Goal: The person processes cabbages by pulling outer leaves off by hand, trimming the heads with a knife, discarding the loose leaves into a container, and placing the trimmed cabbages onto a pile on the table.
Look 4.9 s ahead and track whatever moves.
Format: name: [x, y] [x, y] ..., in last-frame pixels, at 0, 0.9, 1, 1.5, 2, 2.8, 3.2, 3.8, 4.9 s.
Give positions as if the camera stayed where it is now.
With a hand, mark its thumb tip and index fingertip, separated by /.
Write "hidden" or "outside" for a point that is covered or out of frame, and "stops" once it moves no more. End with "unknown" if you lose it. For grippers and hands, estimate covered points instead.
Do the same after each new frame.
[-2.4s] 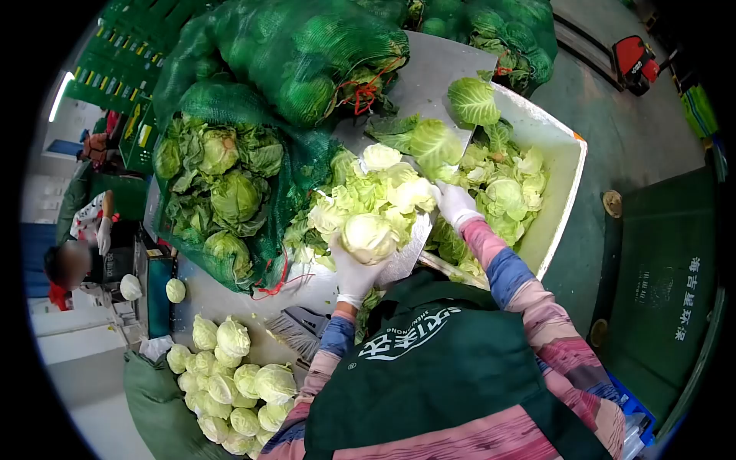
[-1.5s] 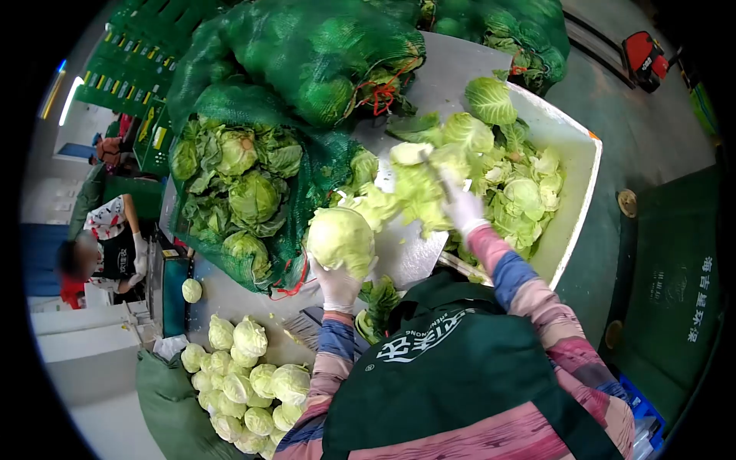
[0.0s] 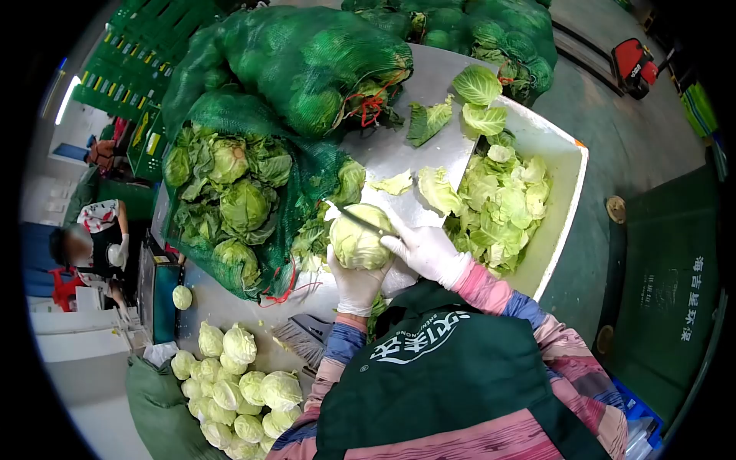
knife: [361, 222] [420, 205] [420, 211] [405, 228] [408, 227] [435, 177] [432, 163] [393, 217] [394, 230]
cabbage head: [361, 237] [292, 272] [262, 296] [217, 273] [185, 255] stops
cabbage head: [236, 263] [236, 263] [236, 263] [236, 263] [254, 263] [414, 225] [399, 234] [370, 251] [369, 247]
left hand: [327, 248]/[359, 224] [284, 278]/[298, 258] [249, 305]/[261, 283] [193, 287]/[193, 277] [213, 263]/[222, 272] [387, 218]/[378, 205] [400, 240]/[371, 209] [374, 262]/[335, 236] [368, 254]/[337, 230]
right hand: [386, 241]/[388, 204] [425, 227]/[420, 224] [430, 228]/[426, 226] [414, 246]/[412, 245] [416, 247]/[416, 242] [427, 204]/[440, 201] [436, 194]/[444, 184] [412, 239]/[415, 226] [404, 240]/[408, 239]

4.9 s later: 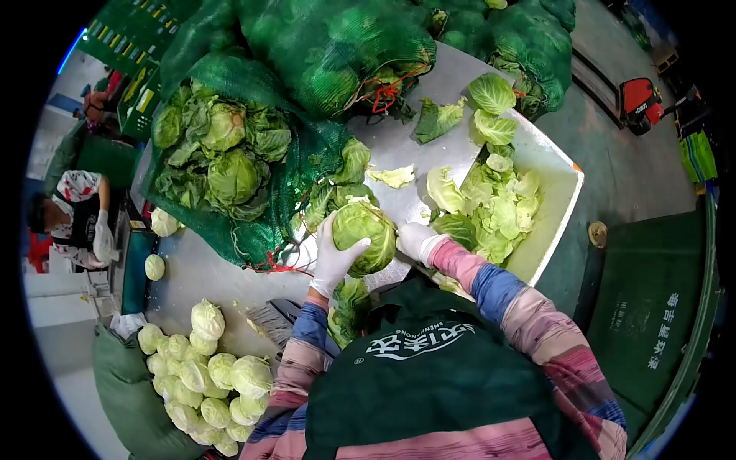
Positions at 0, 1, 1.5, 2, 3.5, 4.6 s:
knife: [391, 224] [404, 198] [421, 183] hidden hidden [405, 191]
cabbage head: [363, 238] [389, 226] [390, 226] [397, 224] [403, 225] [398, 204]
left hand: [364, 246]/[334, 217] [392, 231]/[365, 207] [386, 237]/[367, 210] [395, 219]/[366, 200] [413, 240]/[375, 200] [415, 226]/[371, 193]
right hand: [400, 235]/[403, 235] [415, 223]/[424, 199] [413, 198]/[412, 184] [423, 217]/[427, 182] [434, 186]/[439, 187] [420, 204]/[428, 177]

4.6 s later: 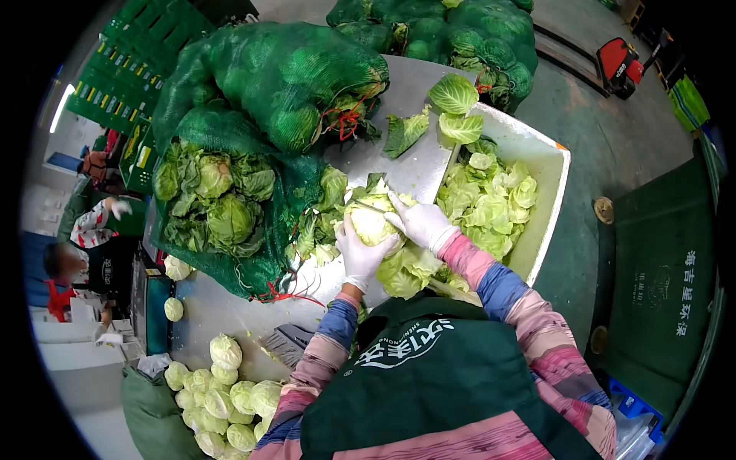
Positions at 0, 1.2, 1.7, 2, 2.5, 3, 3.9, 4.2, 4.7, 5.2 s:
knife: [374, 208] hidden [364, 202] [376, 201] [417, 198] [433, 180] [463, 199] [478, 198] [393, 235] [382, 208]
cabbage head: [375, 221] [339, 249] [341, 236] [344, 234] [356, 237] [348, 236] [266, 289] [219, 315] [168, 290] [168, 290]
left hand: [391, 239]/[345, 215] [339, 267]/[314, 255] [338, 237]/[312, 240] [347, 234]/[313, 212] [324, 221]/[357, 217] [334, 243]/[349, 218] [279, 288]/[268, 269] [210, 331]/[228, 307] [213, 203]/[211, 208] [247, 227]/[233, 219]
right hand: [389, 217]/[395, 191] [465, 187]/[484, 176] [362, 222]/[366, 223] [372, 225]/[375, 226] [405, 214]/[418, 191] [432, 202]/[449, 182] [450, 213]/[461, 202] [469, 220]/[473, 213] [412, 252]/[411, 238] [388, 232]/[390, 219]

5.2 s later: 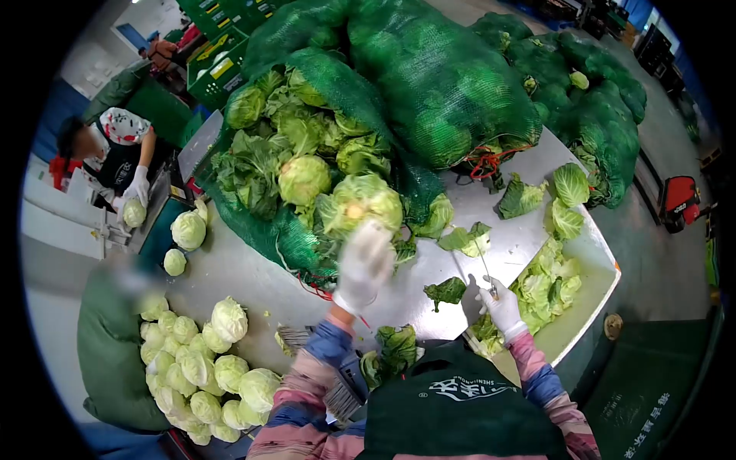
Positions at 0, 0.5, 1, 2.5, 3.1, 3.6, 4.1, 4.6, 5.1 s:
knife: [483, 263] [494, 252] [473, 273] [454, 319] [448, 311] [519, 276] hidden hidden hidden
cabbage head: [363, 209] [435, 239] [439, 271] [419, 303] [409, 308] [458, 285] [465, 294] [456, 284] [443, 281]
left hand: [366, 229]/[356, 212] [434, 267]/[407, 219] [434, 307]/[415, 271] [428, 317]/[409, 297] [411, 329]/[388, 304] [465, 292]/[442, 265] [470, 307]/[449, 257] [459, 289]/[422, 274] [434, 288]/[428, 275]
right hand: [481, 289]/[484, 276] [472, 272]/[492, 240] [453, 287]/[470, 239] [452, 329]/[461, 323] [444, 320]/[440, 313] [512, 298]/[514, 285] [504, 254]/[507, 252] [484, 299]/[500, 276] [508, 292]/[509, 285]

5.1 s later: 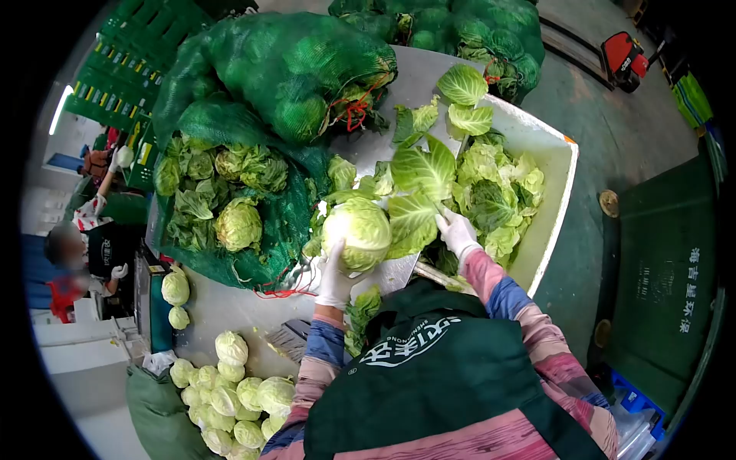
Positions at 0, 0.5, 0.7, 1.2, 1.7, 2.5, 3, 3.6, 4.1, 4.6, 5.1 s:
knife: hidden [368, 218] [362, 217] [408, 164] [397, 179] [433, 161] [367, 194] [418, 211] [431, 204] [367, 206] [388, 186]
cabbage head: [357, 233] [370, 234] [368, 232] [373, 237] [377, 222] [389, 228] [387, 233] [376, 223] [373, 226] [370, 215] [391, 199]
left hand: [340, 243]/[344, 235] [371, 237]/[342, 221] [369, 234]/[342, 220] [362, 251]/[334, 224] [371, 226]/[331, 200] [394, 256]/[359, 213] [386, 261]/[365, 209] [375, 251]/[343, 213] [372, 253]/[340, 218] [384, 233]/[334, 211] [404, 221]/[371, 185]
right hand: [436, 216]/[439, 209] [391, 234]/[384, 200] [384, 230]/[377, 198] [424, 179]/[416, 166] [400, 196]/[397, 180] [445, 173]/[447, 163] [380, 220]/[389, 180] [400, 225]/[428, 192] [426, 214]/[428, 201] [381, 230]/[391, 197] [405, 205]/[416, 182]

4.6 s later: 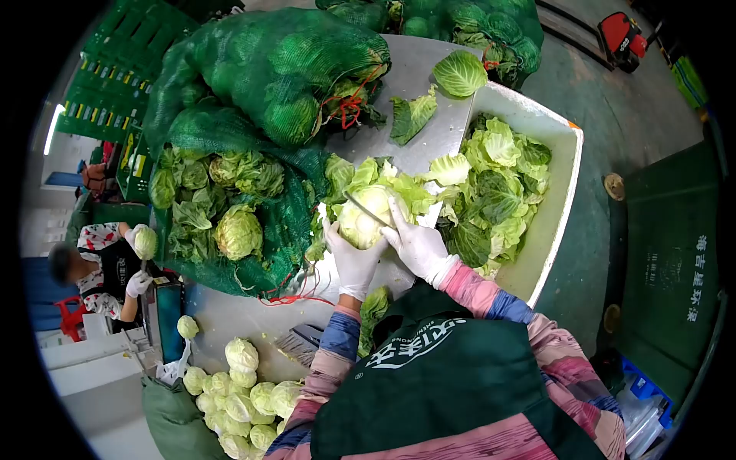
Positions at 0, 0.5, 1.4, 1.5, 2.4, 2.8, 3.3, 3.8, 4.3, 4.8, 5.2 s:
knife: [367, 210] [388, 188] [442, 169] [480, 166] [399, 181] [373, 201] [344, 197] [364, 201] [362, 199] [397, 197] [384, 206]
cabbage head: [370, 219] [392, 201] [377, 224] [366, 229] [360, 235] [354, 235] [347, 237] [348, 249] [354, 262] [357, 256] [381, 226]
left hand: [386, 236]/[334, 217] [407, 224]/[370, 188] [389, 255]/[345, 220] [380, 260]/[335, 227] [371, 271]/[328, 236] [362, 270]/[324, 238] [340, 255]/[321, 241] [334, 248]/[324, 247] [345, 278]/[348, 267] [341, 266]/[345, 255] [402, 248]/[349, 212]
right hand: [383, 236]/[392, 200] [407, 207]/[417, 181] [455, 174]/[461, 178] [479, 170]/[485, 165] [390, 204]/[411, 173] [392, 228]/[386, 196] [350, 222]/[367, 212] [360, 220]/[371, 215] [358, 230]/[374, 196] [396, 216]/[416, 197] [405, 221]/[407, 193]

